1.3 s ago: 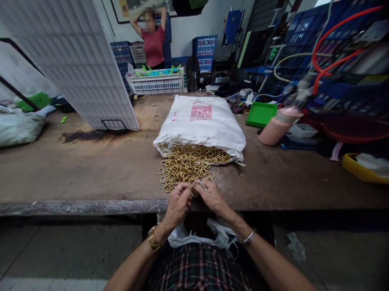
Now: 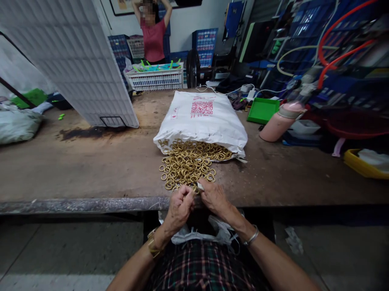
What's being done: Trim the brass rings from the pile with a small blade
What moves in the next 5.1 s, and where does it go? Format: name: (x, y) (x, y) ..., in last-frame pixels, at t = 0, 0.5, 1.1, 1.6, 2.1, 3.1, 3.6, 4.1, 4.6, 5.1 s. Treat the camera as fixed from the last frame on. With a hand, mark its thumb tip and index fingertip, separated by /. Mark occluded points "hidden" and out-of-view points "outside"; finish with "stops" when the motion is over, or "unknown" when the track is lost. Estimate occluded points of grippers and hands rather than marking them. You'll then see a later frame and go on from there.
small blade: (200, 187) (216, 168) (205, 183) (199, 186) (200, 186) (195, 195) (214, 174) (213, 177) (197, 187) (197, 188)
bunch of brass rings: hidden (187, 207) (186, 205) hidden hidden hidden (180, 210) (184, 208) hidden hidden
brass ring: hidden hidden (197, 187) (191, 191) (191, 192) (189, 194) hidden hidden hidden hidden
brass ring: hidden hidden hidden hidden hidden hidden hidden (207, 187) (187, 190) (189, 191)
left hand: (196, 192)/(194, 200) (193, 190)/(194, 192) (190, 188)/(190, 192) (191, 191)/(191, 196) (190, 191)/(191, 197) (190, 197)/(189, 204) (184, 190)/(185, 194) (189, 192)/(188, 195) (187, 190)/(189, 194) (190, 192)/(191, 197)
right hand: (206, 190)/(200, 187) (214, 170)/(215, 168) (199, 182)/(198, 186) (193, 186)/(196, 197) (193, 186)/(195, 192) (199, 198)/(195, 197) (212, 175)/(211, 173) (207, 176)/(206, 179) (189, 187)/(192, 192) (190, 187)/(194, 194)

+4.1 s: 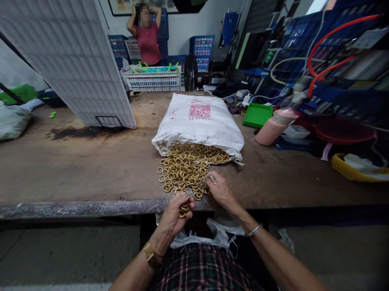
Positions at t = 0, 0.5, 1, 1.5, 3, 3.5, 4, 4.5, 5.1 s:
small blade: (212, 179) (196, 189) (196, 190) (196, 195) (206, 186) (212, 178) (199, 189) (193, 192) (193, 191)
bunch of brass rings: (184, 210) hidden hidden hidden hidden (176, 213) (180, 211) hidden hidden
brass ring: (206, 189) (187, 192) (188, 193) (187, 193) (188, 206) (184, 195) hidden hidden hidden
brass ring: hidden hidden hidden hidden hidden hidden (193, 192) (184, 194) (184, 195)
left hand: (189, 194)/(187, 197) (187, 192)/(189, 196) (189, 194)/(190, 200) (185, 192)/(185, 199) (183, 204)/(183, 215) (182, 197)/(183, 195) (183, 193)/(184, 195) (185, 195)/(187, 202) (183, 195)/(184, 202)
right hand: (206, 178)/(205, 181) (188, 189)/(191, 195) (189, 190)/(193, 196) (192, 193)/(191, 199) (209, 189)/(204, 187) (211, 180)/(212, 180) (196, 189)/(194, 189) (186, 191)/(189, 201) (186, 191)/(191, 199)

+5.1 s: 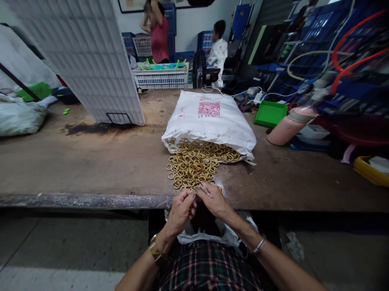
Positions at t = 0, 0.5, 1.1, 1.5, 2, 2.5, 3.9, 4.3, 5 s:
small blade: (204, 189) (200, 197) (203, 187) (224, 186) (220, 184) (208, 192) (203, 193) (203, 192) (199, 196)
brass ring: hidden hidden hidden hidden (215, 191) (200, 192) (194, 194) stops
left hand: (194, 193)/(195, 199) (193, 192)/(193, 200) (196, 200)/(195, 210) (192, 195)/(193, 201) (194, 197)/(196, 198) (192, 192)/(193, 191) (194, 194)/(195, 200) (193, 194)/(195, 201) (190, 193)/(191, 200)
right hand: (197, 188)/(201, 196) (201, 198)/(197, 200) (211, 192)/(205, 188) (220, 185)/(221, 186) (220, 186)/(219, 185) (202, 191)/(201, 192) (195, 192)/(197, 198) (195, 190)/(197, 198) (198, 197)/(195, 200)

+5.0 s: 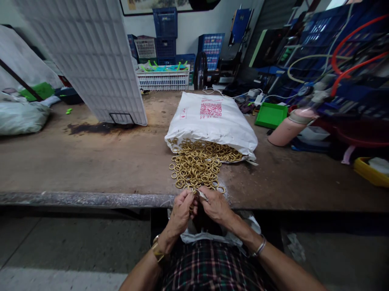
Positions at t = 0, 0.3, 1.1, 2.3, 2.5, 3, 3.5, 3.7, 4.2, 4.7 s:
small blade: (202, 196) (200, 198) (226, 188) (218, 193) (216, 191) (211, 193) (212, 194) (215, 192) (206, 201) (222, 189)
brass ring: hidden hidden hidden (209, 199) (208, 199) (203, 197) (204, 199) (203, 197) (201, 198) (202, 201)
left hand: (194, 191)/(195, 199) (194, 193)/(194, 203) (201, 211)/(201, 215) (209, 202)/(214, 196) (206, 200)/(212, 197) (205, 200)/(207, 203) (205, 199)/(204, 204) (203, 198)/(203, 203) (203, 198)/(201, 204) (203, 201)/(204, 206)
right hand: (202, 196)/(198, 199) (202, 201)/(197, 199) (223, 188)/(225, 187) (210, 198)/(211, 198) (209, 195)/(210, 197) (204, 192)/(207, 199) (204, 192)/(205, 201) (207, 191)/(208, 199) (208, 204)/(202, 203) (220, 190)/(216, 189)

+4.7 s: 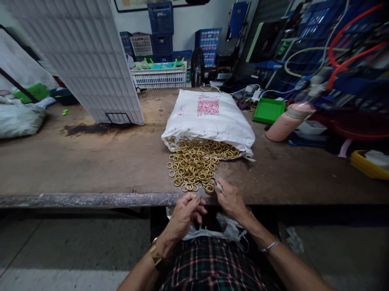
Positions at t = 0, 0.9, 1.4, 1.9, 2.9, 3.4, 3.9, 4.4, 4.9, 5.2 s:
small blade: (219, 186) (219, 181) (213, 186) (210, 188) (202, 196) (201, 198) (232, 184) (213, 185) (222, 180) (226, 174)
brass ring: hidden (210, 188) (203, 193) (203, 194) (196, 195) (196, 197) (189, 195) (188, 209) hidden hidden
left hand: (200, 198)/(200, 204) (200, 195)/(200, 197) (203, 195)/(205, 196) (203, 192)/(202, 198) (196, 193)/(194, 200) (196, 196)/(193, 204) (190, 194)/(193, 202) (193, 194)/(196, 196) (205, 186)/(204, 191) (214, 180)/(211, 183)
right hand: (217, 187)/(213, 186) (212, 180)/(211, 182) (204, 188)/(204, 193) (203, 187)/(206, 194) (204, 198)/(198, 198) (206, 201)/(200, 197) (230, 185)/(228, 188) (212, 186)/(211, 185) (217, 177)/(216, 181) (219, 175)/(218, 177)

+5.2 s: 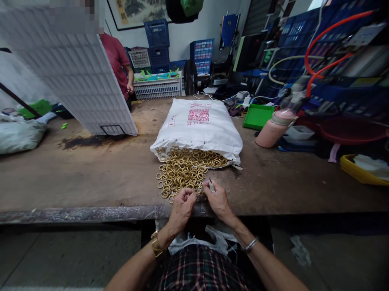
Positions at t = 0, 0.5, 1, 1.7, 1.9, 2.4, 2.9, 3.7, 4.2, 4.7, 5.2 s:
small blade: (211, 185) (209, 193) (211, 192) (208, 188) (206, 189) (207, 189) (205, 197) (198, 200) (199, 192) (200, 192) (195, 194)
brass ring: (200, 190) (199, 195) (200, 195) (199, 194) (198, 194) (202, 195) (196, 196) (191, 199) (187, 194) hidden hidden
left hand: (197, 192)/(196, 195) (198, 196)/(200, 203) (195, 197)/(197, 199) (197, 195)/(199, 200) (197, 195)/(199, 199) (201, 194)/(203, 199) (196, 194)/(195, 199) (191, 195)/(190, 201) (185, 190)/(188, 199) (186, 193)/(184, 199) (186, 194)/(185, 198)
right hand: (204, 186)/(204, 188) (203, 191)/(201, 190) (205, 190)/(204, 197) (201, 188)/(204, 197) (200, 188)/(203, 198) (201, 189)/(203, 197) (203, 197)/(202, 202) (202, 202)/(198, 199) (193, 190)/(194, 199) (191, 192)/(192, 198) (186, 195)/(185, 196)

